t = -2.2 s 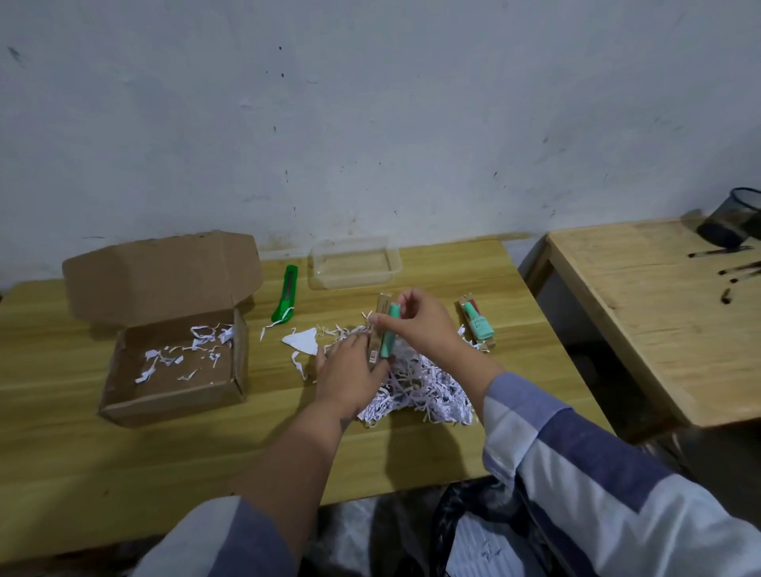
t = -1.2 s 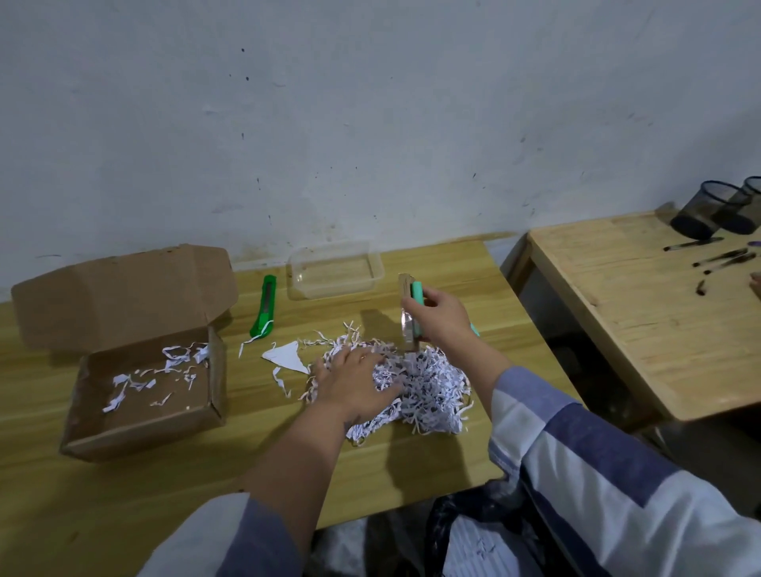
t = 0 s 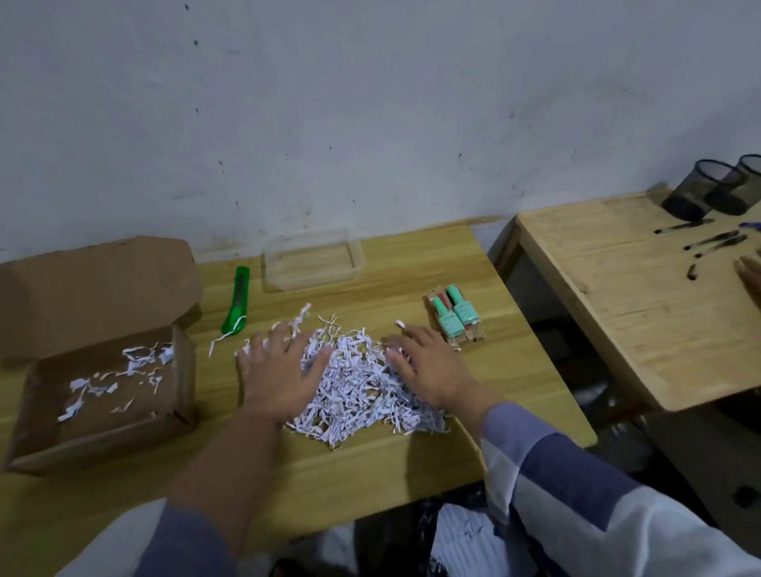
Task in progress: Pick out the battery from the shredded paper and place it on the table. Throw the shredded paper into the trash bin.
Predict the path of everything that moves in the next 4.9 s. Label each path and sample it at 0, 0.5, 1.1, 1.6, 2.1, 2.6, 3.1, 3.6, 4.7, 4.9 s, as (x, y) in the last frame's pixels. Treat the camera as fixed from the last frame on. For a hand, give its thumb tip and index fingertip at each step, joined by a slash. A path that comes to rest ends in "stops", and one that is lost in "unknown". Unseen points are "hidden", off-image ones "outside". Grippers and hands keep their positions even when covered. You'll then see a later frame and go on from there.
pile of white shredded paper: (354, 383) (361, 390) (370, 387) (464, 403) (568, 545) (483, 548) (469, 556) stops
left hand: (326, 346)/(311, 327) (374, 410)/(350, 346) (351, 414)/(364, 365) (440, 437)/(464, 392) outside/(596, 554) outside/(500, 533) outside/(522, 554) (535, 542)/(539, 516) (277, 377)/(246, 340) (274, 366)/(235, 327)
right hand: (387, 350)/(390, 333) (379, 357)/(372, 332) (385, 395)/(380, 367) (484, 432)/(487, 396) outside/(621, 568) (518, 563)/(522, 553) outside/(549, 570) (581, 546)/(571, 525) (371, 384)/(378, 347) (370, 383)/(374, 342)

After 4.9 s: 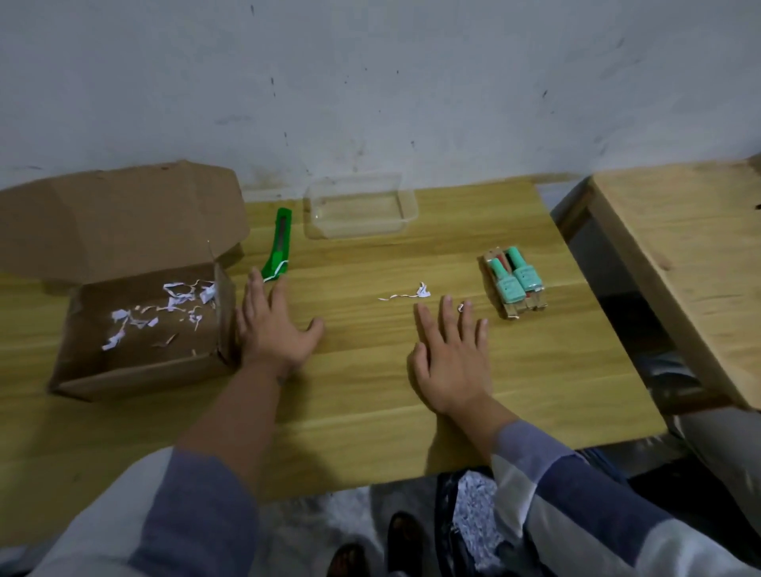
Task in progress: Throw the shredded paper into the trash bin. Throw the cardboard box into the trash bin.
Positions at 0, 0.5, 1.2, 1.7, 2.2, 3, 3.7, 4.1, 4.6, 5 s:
brown cardboard box: (140, 297) (140, 297) (140, 297) (140, 297) (140, 297) (140, 297) (157, 293) (200, 272) (395, 286) (640, 426)
small white paper scraps: (416, 293) (405, 298) (394, 337) (561, 427) hidden hidden hidden hidden hidden hidden
left hand: (317, 316)/(278, 272) (362, 345)/(349, 304) (362, 362)/(347, 321) (460, 410)/(438, 351) (460, 411)/(441, 352) (374, 399)/(371, 358) (85, 360)/(63, 303) (98, 306)/(89, 256) (295, 320)/(300, 258) (591, 488)/(595, 407)
right hand: (420, 344)/(425, 302) (394, 327)/(390, 296) (407, 351)/(392, 337) (594, 459)/(578, 438) (623, 538)/(621, 517) (488, 401)/(485, 385) (209, 320)/(222, 284) (241, 297)/(238, 257) (448, 355)/(461, 305) outside

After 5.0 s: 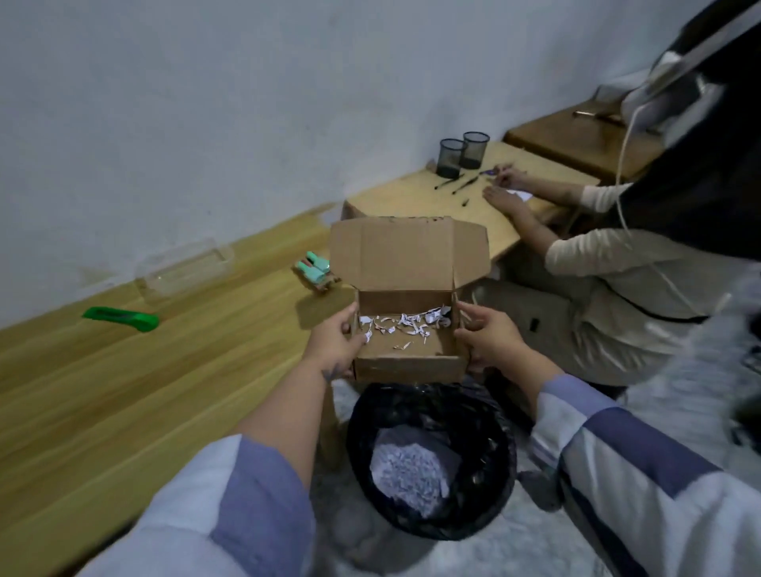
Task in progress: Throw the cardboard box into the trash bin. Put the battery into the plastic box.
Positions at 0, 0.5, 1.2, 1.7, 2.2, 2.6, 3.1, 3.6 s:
mint green battery pack: (322, 264) (322, 264) (322, 264) (322, 264) (322, 264) (319, 264) (285, 242) (173, 273)
mint green battery pack: (313, 275) (313, 275) (313, 275) (313, 275) (313, 275) (310, 273) (277, 249) (180, 283)
brown cardboard box: (407, 312) (463, 408) (418, 469) (418, 469) (418, 469) (418, 469) hidden hidden
left hand: (366, 335)/(353, 299) (435, 421)/(427, 382) (416, 444)/(409, 435) (390, 348)/(383, 342) (215, 290)/(211, 280) (188, 287)/(144, 271) (189, 272)/(134, 268) (190, 275)/(133, 268)
right hand: (454, 330)/(455, 300) (516, 441)/(511, 409) (454, 451)/(457, 446) (428, 341)/(426, 334) (306, 277)/(311, 267) (300, 283)/(323, 258) (265, 252)/(283, 236) (179, 278)/(166, 265)

